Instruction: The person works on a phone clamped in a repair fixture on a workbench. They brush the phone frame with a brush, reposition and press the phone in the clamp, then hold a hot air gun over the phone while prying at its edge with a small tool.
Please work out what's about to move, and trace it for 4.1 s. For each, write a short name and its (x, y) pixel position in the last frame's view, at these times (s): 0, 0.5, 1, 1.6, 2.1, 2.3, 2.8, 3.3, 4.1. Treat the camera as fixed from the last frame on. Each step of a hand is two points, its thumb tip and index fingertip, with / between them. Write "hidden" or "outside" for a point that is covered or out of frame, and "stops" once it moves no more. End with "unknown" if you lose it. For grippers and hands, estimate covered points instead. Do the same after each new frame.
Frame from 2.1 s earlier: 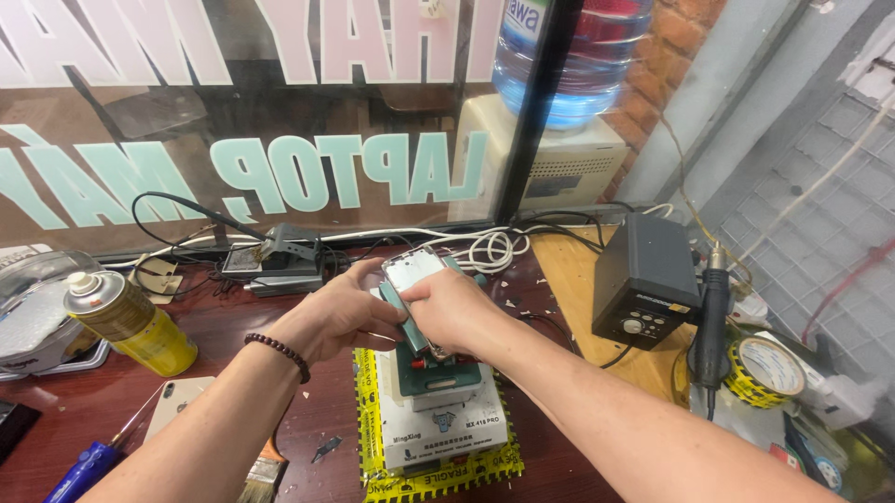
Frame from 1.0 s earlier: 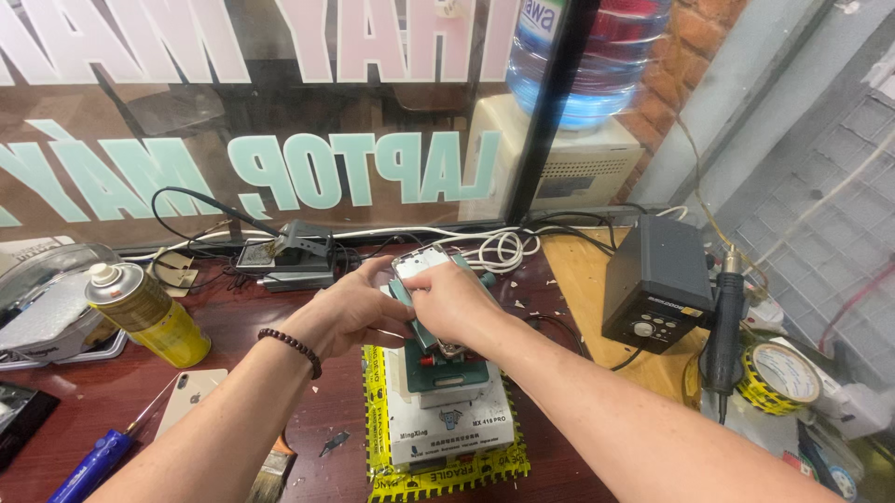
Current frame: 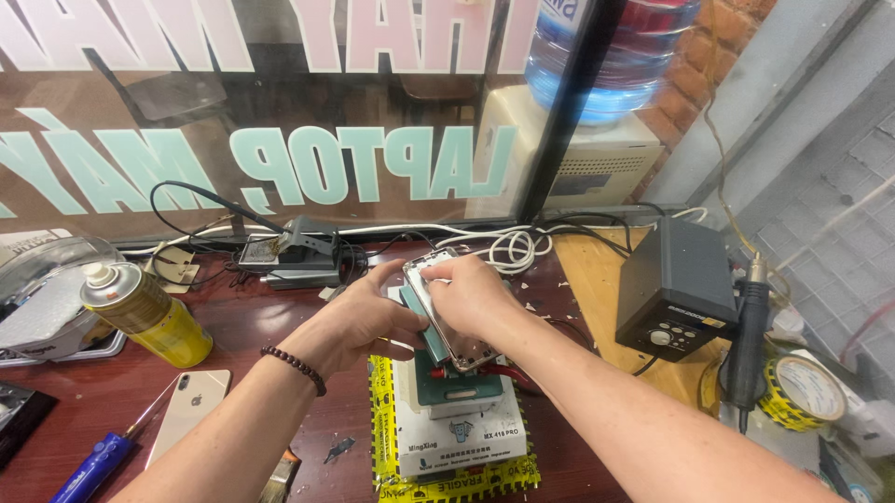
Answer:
left hand: (424, 323)/(405, 264) (424, 327)/(404, 267) (427, 325)/(409, 266) (424, 323)/(407, 265) (426, 324)/(407, 265) (425, 324)/(407, 266) (426, 325)/(408, 267) (427, 323)/(407, 266) (422, 324)/(399, 288)
right hand: (437, 284)/(421, 273) (435, 286)/(418, 276) (442, 292)/(424, 282) (433, 282)/(417, 272) (454, 285)/(441, 277) (449, 286)/(436, 281) (462, 281)/(451, 272) (469, 279)/(458, 269) (526, 272)/(521, 260)

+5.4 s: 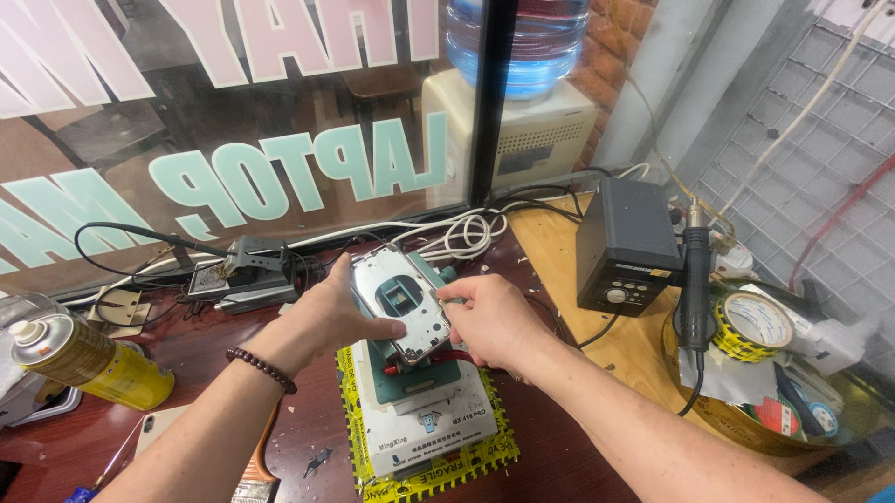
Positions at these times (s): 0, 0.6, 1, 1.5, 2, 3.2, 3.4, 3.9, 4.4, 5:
silver phone frame in green rotating clamp: (401, 302) (402, 301) (404, 302) (407, 304) (408, 303) (417, 303) (416, 303) (419, 301) (422, 303) (426, 307)
small metal prying knife: (450, 299) (450, 299) hidden hidden hidden hidden hidden hidden hidden (407, 251)
left hand: (401, 337)/(340, 257) (404, 339)/(341, 263) (407, 339)/(341, 262) (408, 339)/(341, 260) (409, 338)/(343, 263) (414, 339)/(352, 268) (413, 339)/(352, 269) (415, 335)/(353, 265) (419, 338)/(354, 264) (422, 342)/(353, 267)
right hand: (450, 313)/(435, 297) (449, 310)/(436, 296) (439, 295)/(425, 280) (430, 282)/(416, 270) (424, 272)/(409, 260) (428, 270)/(412, 261) (424, 266)/(408, 260) stops

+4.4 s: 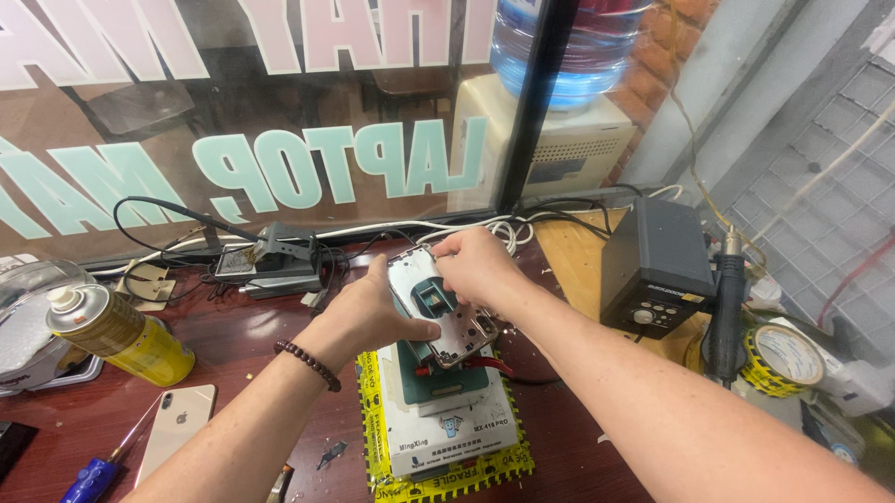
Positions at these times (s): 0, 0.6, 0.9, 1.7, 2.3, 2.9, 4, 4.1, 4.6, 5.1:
silver phone frame in green rotating clamp: (438, 305) (441, 308) (439, 308) (441, 317) (433, 324) (428, 324) (415, 299) (417, 298) stops
small metal prying knife: hidden (429, 252) (435, 251) (449, 259) (448, 252) (456, 225) (534, 327) (526, 329) (506, 323) (516, 331)
left hand: (435, 339)/(375, 259) (437, 344)/(373, 262) (433, 344)/(372, 261) (434, 355)/(365, 267) (429, 363)/(366, 271) (428, 362)/(369, 273) (360, 258)/(368, 233) (363, 258)/(375, 248) (359, 283)/(362, 275) (365, 334)/(356, 336)
right hand: (443, 264)/(431, 254) (440, 263)/(428, 253) (448, 264)/(433, 257) (451, 260)/(434, 259) (454, 249)/(432, 257) (449, 225)/(424, 214) (514, 345)/(517, 353) (503, 349)/(511, 353) (476, 325)/(478, 337) (493, 336)/(494, 345)

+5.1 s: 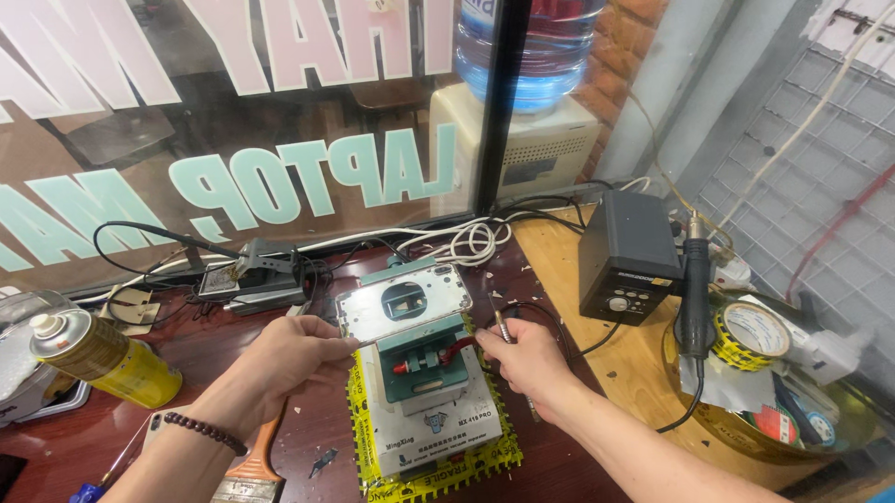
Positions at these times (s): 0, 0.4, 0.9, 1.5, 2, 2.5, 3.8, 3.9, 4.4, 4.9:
small metal prying knife: (503, 330) (501, 331) (529, 317) (465, 296) (421, 191) (502, 158) hidden hidden (587, 284) (699, 286)
orange-handled paintbrush: (256, 464) (256, 464) (259, 461) (293, 337) (453, 225) (438, 219) (488, 264) (536, 244) (572, 345) (527, 375)
left hand: (354, 343)/(346, 347) (319, 345)/(323, 329) (293, 432)/(255, 423) (298, 329)/(288, 303) (313, 265)/(307, 247) (345, 282)/(383, 302) (421, 345)/(393, 293) (424, 343)/(397, 291) (412, 345)/(390, 294) (392, 353)/(374, 294)
right hand: (481, 337)/(483, 345) (479, 341)/(488, 357) (513, 282)/(497, 299) (441, 261)/(420, 273) (420, 198)/(455, 223) (486, 167)/(522, 200) (546, 210)/(544, 237) (578, 192)/(572, 221) (569, 289)/(587, 309) (666, 295)/(683, 303)

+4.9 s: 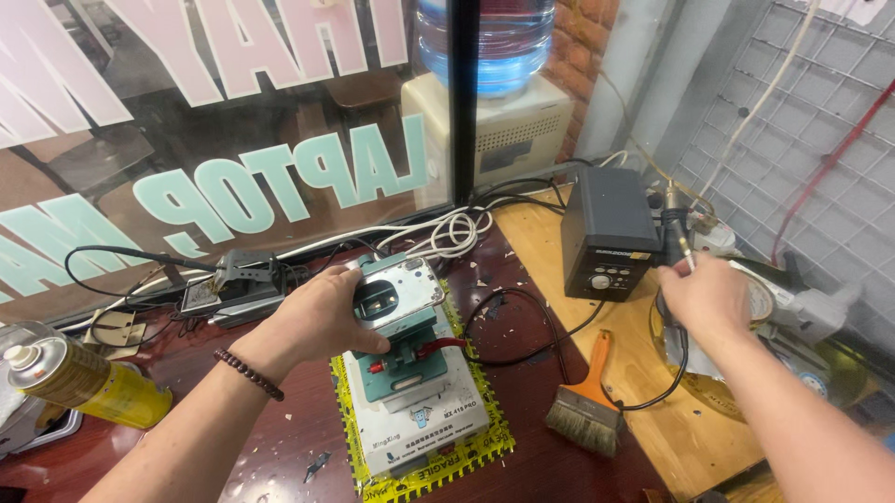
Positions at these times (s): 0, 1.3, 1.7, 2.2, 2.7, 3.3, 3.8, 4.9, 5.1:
small metal prying knife: (688, 256) (390, 269) (386, 260) (419, 324) (402, 336) (395, 338) (391, 336) (384, 335) (384, 334)
black hot air gun: (677, 245) (113, 384) (188, 292) (175, 249) (152, 239) (141, 237) (144, 240) (153, 236) (153, 236)
left hand: (383, 351)/(362, 293) (350, 244)/(377, 270) (301, 261)/(323, 259) (280, 232)/(289, 232) (280, 233)/(282, 224) (287, 231)/(290, 229) stops
right hand: (657, 267)/(674, 274) (398, 283)/(375, 250) (395, 272)/(391, 254) (418, 340)/(411, 323) (395, 353)/(393, 336) (393, 352)/(390, 336) (390, 354)/(388, 336) stops

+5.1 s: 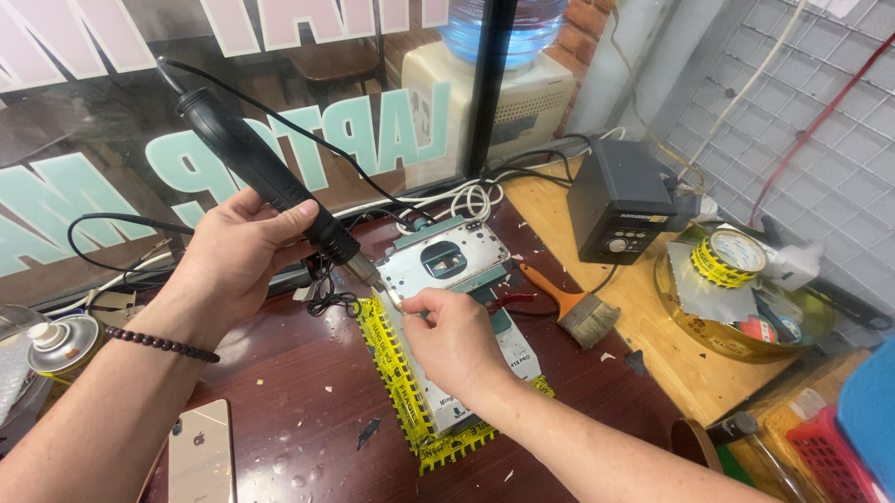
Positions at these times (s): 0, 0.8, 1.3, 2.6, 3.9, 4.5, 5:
black hot air gun: (273, 180) (279, 196) (271, 201) (276, 181) (273, 177) stops
left hand: (309, 204)/(309, 200) (314, 218)/(313, 209) (302, 223)/(301, 214) (315, 208)/(316, 202) stops

